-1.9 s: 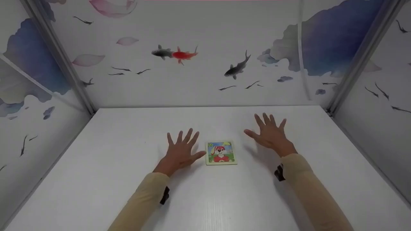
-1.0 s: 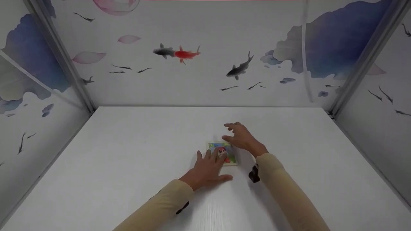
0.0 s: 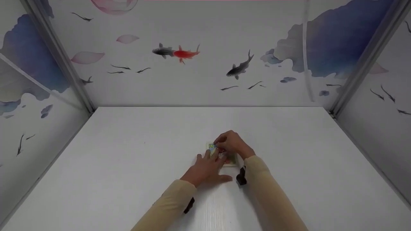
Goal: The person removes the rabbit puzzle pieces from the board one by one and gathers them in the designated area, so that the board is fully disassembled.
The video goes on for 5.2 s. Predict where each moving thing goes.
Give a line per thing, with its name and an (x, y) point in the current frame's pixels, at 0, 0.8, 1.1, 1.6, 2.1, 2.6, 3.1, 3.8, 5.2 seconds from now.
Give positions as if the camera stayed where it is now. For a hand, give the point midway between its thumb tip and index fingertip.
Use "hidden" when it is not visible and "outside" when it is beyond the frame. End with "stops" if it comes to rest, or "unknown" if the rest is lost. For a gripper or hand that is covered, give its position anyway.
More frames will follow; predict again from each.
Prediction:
green and blue corner puzzle piece: (213, 146) (212, 147) (212, 147) (211, 145) (229, 135) (250, 143) (250, 144) hidden hidden
right hand: (219, 145) (218, 144) (217, 143) (217, 143) (234, 132) (253, 139) (254, 141) (227, 140) (220, 146)

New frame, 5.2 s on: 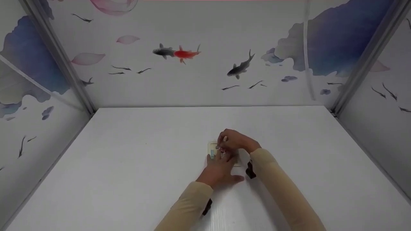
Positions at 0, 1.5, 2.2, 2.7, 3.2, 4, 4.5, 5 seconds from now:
blue and red edge puzzle piece: (222, 147) (259, 141) (261, 144) stops
yellow and blue corner puzzle piece: (231, 147) (231, 147) (231, 147) (231, 147) (230, 149) (229, 149) (247, 138) (272, 138)
right hand: (222, 146) (263, 139) (266, 141) (256, 136) (233, 147) (231, 148) (249, 136) (273, 135)

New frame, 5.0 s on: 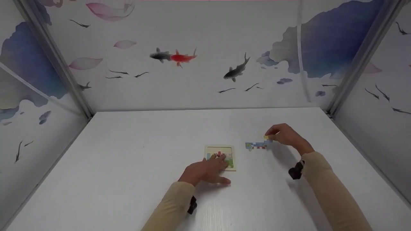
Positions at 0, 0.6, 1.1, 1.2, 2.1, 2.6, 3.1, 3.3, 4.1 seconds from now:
rabbit ear edge puzzle piece: (209, 156) (209, 156) (209, 156) (209, 156) (209, 156) (210, 157) (211, 152) (220, 145) (251, 154)
right hand: (270, 137) (274, 144) (259, 137) (252, 137) (216, 149) (216, 154) (217, 149) (226, 142) (255, 151)

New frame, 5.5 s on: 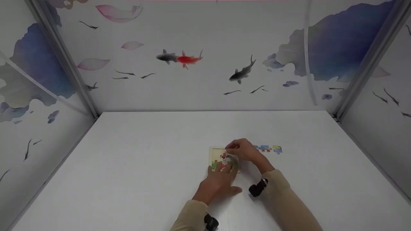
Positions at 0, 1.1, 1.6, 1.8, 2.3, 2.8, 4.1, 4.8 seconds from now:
rabbit face center puzzle piece: (225, 157) (225, 157) (227, 152) (238, 145) (265, 150) (268, 156) hidden (268, 156)
right hand: (230, 150) (229, 153) (231, 146) (242, 141) (267, 145) (271, 153) (238, 155) (237, 156)

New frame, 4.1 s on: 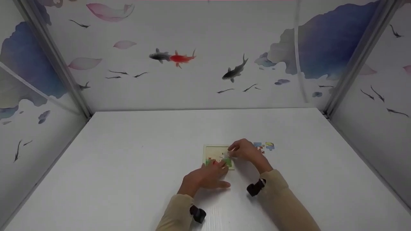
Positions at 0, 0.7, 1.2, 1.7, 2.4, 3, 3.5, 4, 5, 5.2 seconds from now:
pale blue edge puzzle piece: (227, 155) (227, 154) (232, 148) (264, 138) (272, 153) stops
right hand: (232, 153) (231, 154) (238, 145) (269, 136) (277, 150) (277, 152) (277, 151) (251, 142) (217, 153) (214, 156)

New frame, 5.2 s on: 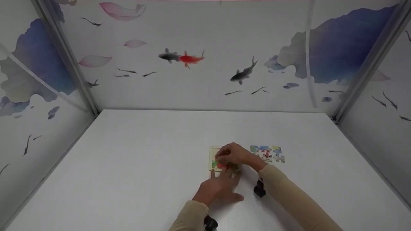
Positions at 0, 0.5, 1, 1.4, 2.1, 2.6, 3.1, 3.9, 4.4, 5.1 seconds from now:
green and red corner puzzle piece: (215, 164) (215, 164) (215, 164) (234, 151) (260, 168) stops
right hand: (220, 158) (220, 160) (220, 158) (237, 147) (262, 163) (263, 168) (260, 160) (234, 160) (232, 161) (230, 162)

